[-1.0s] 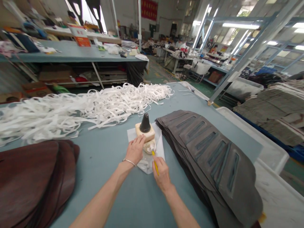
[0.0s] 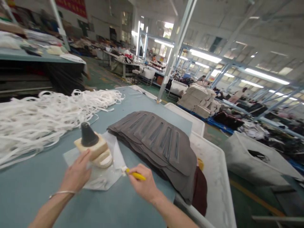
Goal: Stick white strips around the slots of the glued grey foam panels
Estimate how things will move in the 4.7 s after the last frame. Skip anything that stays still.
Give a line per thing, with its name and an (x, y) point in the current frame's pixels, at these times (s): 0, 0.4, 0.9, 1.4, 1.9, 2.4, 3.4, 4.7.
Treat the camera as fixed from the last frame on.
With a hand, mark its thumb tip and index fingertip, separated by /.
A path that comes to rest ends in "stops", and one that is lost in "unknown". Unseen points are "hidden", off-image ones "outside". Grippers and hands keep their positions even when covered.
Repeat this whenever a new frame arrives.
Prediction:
yellow-handled glue brush: (133, 174) (201, 146) (191, 148) (195, 127) (195, 126) (185, 122) hidden (153, 114)
left hand: (89, 165)/(93, 152) (172, 168)/(175, 163) (182, 173)/(183, 166) (181, 174)/(183, 166) (179, 173)/(182, 166) (178, 171)/(181, 165) (170, 160)/(170, 154) (147, 138)/(147, 134)
right hand: (133, 174)/(130, 174) (199, 145)/(198, 145) (191, 149)/(189, 150) (193, 127)/(191, 128) (192, 126)/(190, 128) (183, 123)/(182, 124) unknown

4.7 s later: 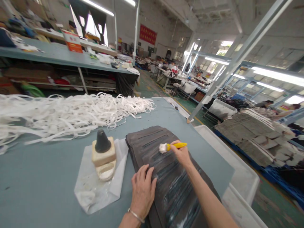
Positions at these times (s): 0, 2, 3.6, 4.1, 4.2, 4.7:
yellow-handled glue brush: (173, 146) hidden hidden hidden (144, 124) (160, 119)
left hand: (153, 179)/(155, 171) (138, 146)/(140, 143) (133, 139)/(134, 136) stops

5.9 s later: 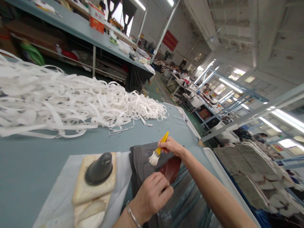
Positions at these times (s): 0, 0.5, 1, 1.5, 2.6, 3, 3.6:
yellow-handled glue brush: (159, 149) (183, 135) (194, 147) (209, 165) (261, 224) outside outside
slotted grey foam panel with brown back: (171, 170) (175, 167) (175, 184) hidden hidden hidden hidden
left hand: (171, 188)/(171, 192) (165, 183)/(171, 181) (146, 194)/(142, 182) (157, 226)/(164, 212) outside outside outside
right hand: (159, 143)/(161, 145) (180, 134)/(182, 134) unknown

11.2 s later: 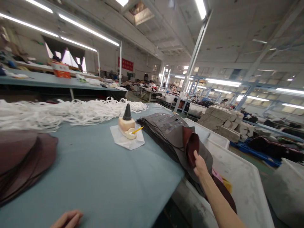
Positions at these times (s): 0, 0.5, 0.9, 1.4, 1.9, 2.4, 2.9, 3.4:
black cone-shaped cap: (127, 113) (127, 113) (127, 113) (128, 111) (129, 111) (133, 119) (132, 125) (128, 127)
slotted grey foam panel with brown back: (192, 146) (220, 158) (170, 162) (119, 166) (119, 166) (119, 166) (119, 166) outside
right hand: (195, 149)/(192, 153) (206, 155)/(209, 154) unknown

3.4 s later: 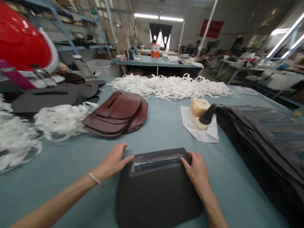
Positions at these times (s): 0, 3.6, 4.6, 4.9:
slotted grey foam panel with brown back: (158, 187) (82, 174) stops
stack of brown leather panels: (118, 114) (111, 111) (94, 114) (94, 114)
left hand: (133, 156)/(129, 148) (105, 119)/(103, 121) (47, 151)/(54, 144) (3, 174)/(12, 173)
right hand: (184, 159)/(189, 153) (117, 103)/(121, 96) (66, 146)/(65, 145) (37, 156)/(28, 158)

